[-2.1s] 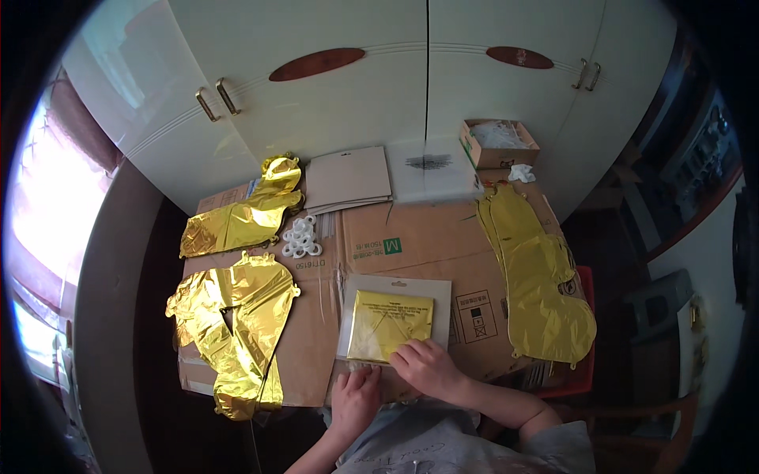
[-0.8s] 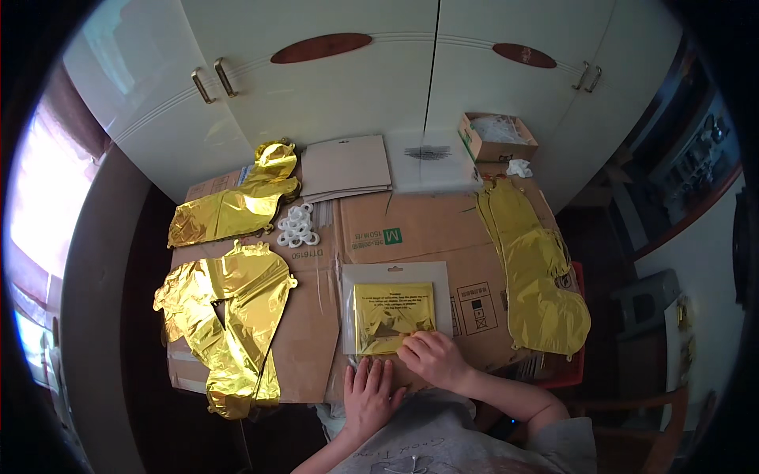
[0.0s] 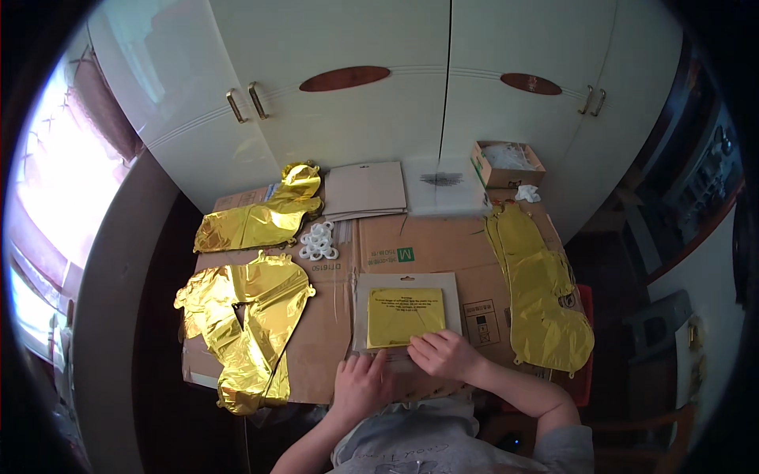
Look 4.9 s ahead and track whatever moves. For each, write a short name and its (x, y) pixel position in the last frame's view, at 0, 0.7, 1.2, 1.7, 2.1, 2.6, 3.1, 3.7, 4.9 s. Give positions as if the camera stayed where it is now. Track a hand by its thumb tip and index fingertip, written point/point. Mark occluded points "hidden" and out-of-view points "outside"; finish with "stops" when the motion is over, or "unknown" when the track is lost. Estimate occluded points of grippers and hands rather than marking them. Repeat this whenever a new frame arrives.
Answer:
folded gold foil balloon: (406, 316) (411, 289) (403, 289) (403, 295) (406, 305) (416, 318) (421, 318) (427, 319) (427, 311)
clear bag with backing card: (407, 308) (414, 283) (407, 288) (407, 292) (410, 298) (419, 310) (424, 311) (426, 312) (430, 306)
left hand: (387, 374)/(383, 352) (322, 254)/(321, 252) (387, 328)/(395, 316) (417, 356)/(400, 327) (430, 363)/(413, 339) (382, 375)/(380, 362) (374, 330)/(373, 318) (383, 346)/(381, 329) (394, 348)/(395, 334)
right hand: (422, 353)/(416, 347) (434, 314)/(438, 315) (423, 316)/(426, 316) (420, 328)/(419, 324) (420, 344)/(422, 339) (424, 358)/(421, 349) (416, 356)/(408, 330) (421, 354)/(417, 339) (411, 385)/(413, 344)

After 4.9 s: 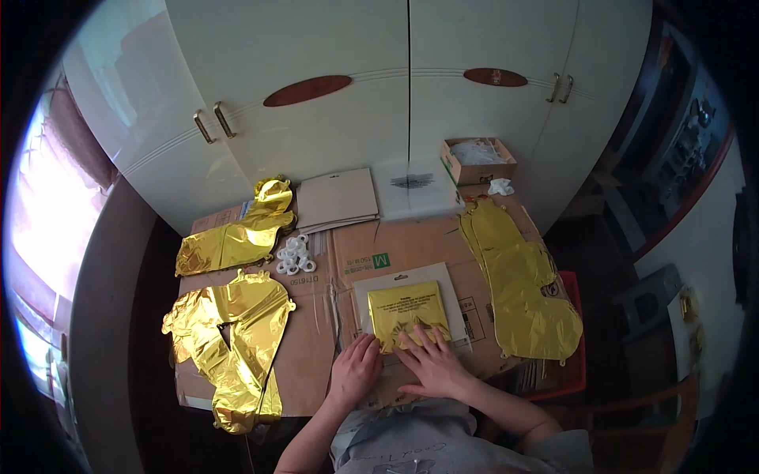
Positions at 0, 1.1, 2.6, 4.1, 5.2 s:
folded gold foil balloon: (408, 315) (411, 320) (399, 323) (372, 318) (396, 335)
clear bag with backing card: (410, 309) (411, 313) (403, 307) (424, 252) (424, 252)
small white ribbon roll: hidden hidden hidden (360, 326) (316, 275)
left hand: (379, 355)/(378, 341) (376, 350)/(375, 339) (391, 348)/(398, 353) (383, 352)/(383, 339) (406, 383)/(396, 358)
right hand: (401, 389)/(398, 349) (404, 389)/(401, 352) (416, 345)/(416, 343) (399, 336)/(394, 319) (427, 322)/(422, 305)

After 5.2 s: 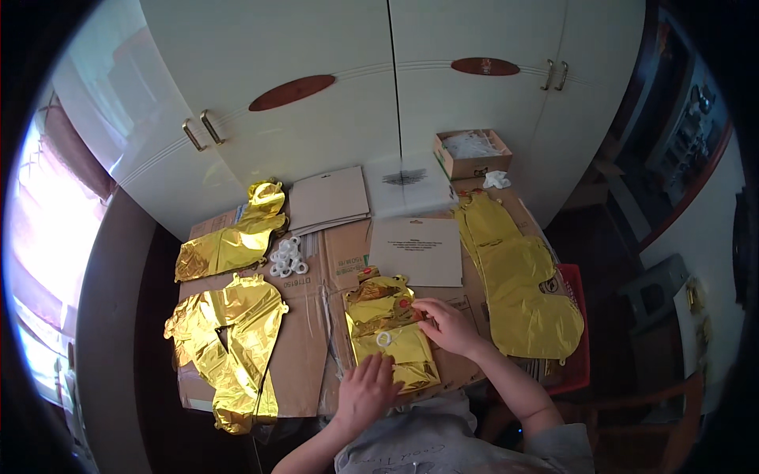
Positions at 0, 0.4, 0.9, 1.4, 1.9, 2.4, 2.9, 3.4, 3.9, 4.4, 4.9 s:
folded gold foil balloon: (389, 335) (390, 336) (393, 336) (391, 337) (390, 339) (390, 338) (391, 344) (394, 345) (383, 299) (386, 311) (386, 319)
left hand: (399, 384)/(388, 359) (365, 355)/(358, 339) (339, 311)/(337, 309) (347, 327)/(340, 311) (376, 390)/(350, 332) unknown
right hand: (421, 322)/(415, 304) (419, 298)/(408, 286) (432, 302)/(422, 288) (421, 315)/(415, 290) (410, 328)/(408, 292) (405, 325)/(406, 308) (412, 340)/(402, 316) (411, 340)/(413, 324) (403, 291)/(398, 267) (436, 374)/(427, 368) (452, 384)/(446, 374)

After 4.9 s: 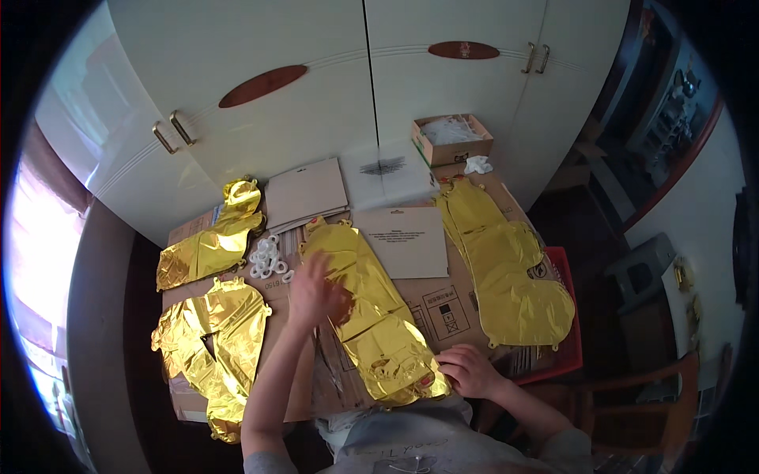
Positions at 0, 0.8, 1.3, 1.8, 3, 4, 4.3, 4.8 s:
folded gold foil balloon: (372, 314) (370, 313) (370, 313) (370, 314) (387, 341) stops
FALL printed card with plain back: (306, 191) (306, 191) (306, 191) (306, 191) (306, 191) (307, 189) (302, 181) (349, 269)
right hand: (445, 376)/(438, 367) (446, 383)/(443, 380) (446, 380)/(444, 379) (447, 380)/(443, 379) (398, 276)/(394, 262) (400, 276)/(396, 267) (401, 277)/(398, 267) (383, 265)/(383, 238)

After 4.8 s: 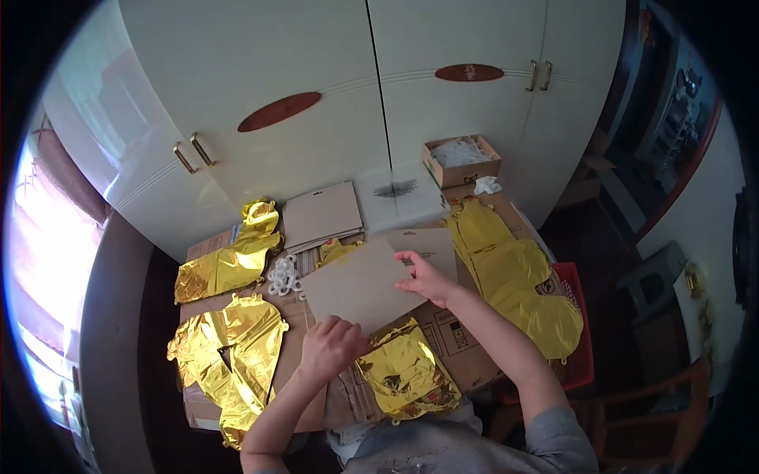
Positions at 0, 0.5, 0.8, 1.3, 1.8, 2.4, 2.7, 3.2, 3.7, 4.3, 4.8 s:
folded gold foil balloon: (397, 355) (397, 355) (397, 355) (397, 355) (397, 360) (362, 306) (363, 297) stops
FALL printed card with plain back: (362, 288) (367, 299) (366, 300) (368, 303) (369, 305) (367, 299) (369, 302) stops
left hand: (355, 337)/(355, 324) (368, 339)/(365, 308) (370, 341)/(371, 312) (370, 343)/(373, 315) (371, 342)/(374, 315) (360, 335)/(365, 313) (352, 337)/(362, 312) (352, 337)/(361, 312) (328, 323)/(327, 305) (408, 374)/(384, 332) (411, 377)/(391, 333)
right hand: (395, 285)/(395, 259) (398, 303)/(396, 272) (401, 306)/(400, 282) (424, 355)/(403, 340) (454, 397)/(432, 385) (377, 283)/(384, 280) (376, 266)/(383, 251) (397, 334)/(403, 282) (394, 327)/(401, 282) (396, 325)/(401, 282) (387, 297)/(389, 251)

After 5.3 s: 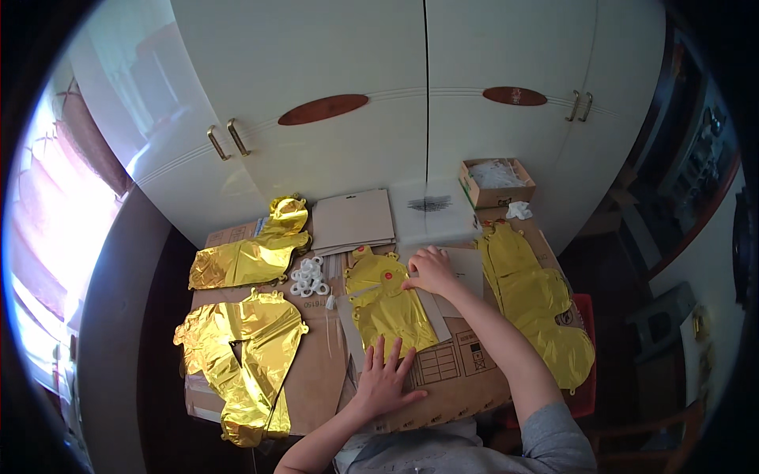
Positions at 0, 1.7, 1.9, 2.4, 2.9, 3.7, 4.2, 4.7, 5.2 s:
folded gold foil balloon: (388, 305) (403, 346) (398, 345) (388, 345) (395, 351) (396, 352) (396, 352) (396, 352) (397, 359)
FALL printed card with plain back: (393, 318) (496, 273) (463, 309) (447, 347) (452, 332) stops
left hand: (426, 393)/(411, 349) (430, 433)/(431, 394) unknown
right hand: (403, 290)/(416, 274) (556, 302)/(558, 294) (524, 350)/(519, 346) (476, 391)/(471, 385) (387, 329)/(393, 326) (372, 326)/(380, 325) (370, 326)/(379, 327) (370, 331)/(378, 331) (364, 337)/(367, 327)

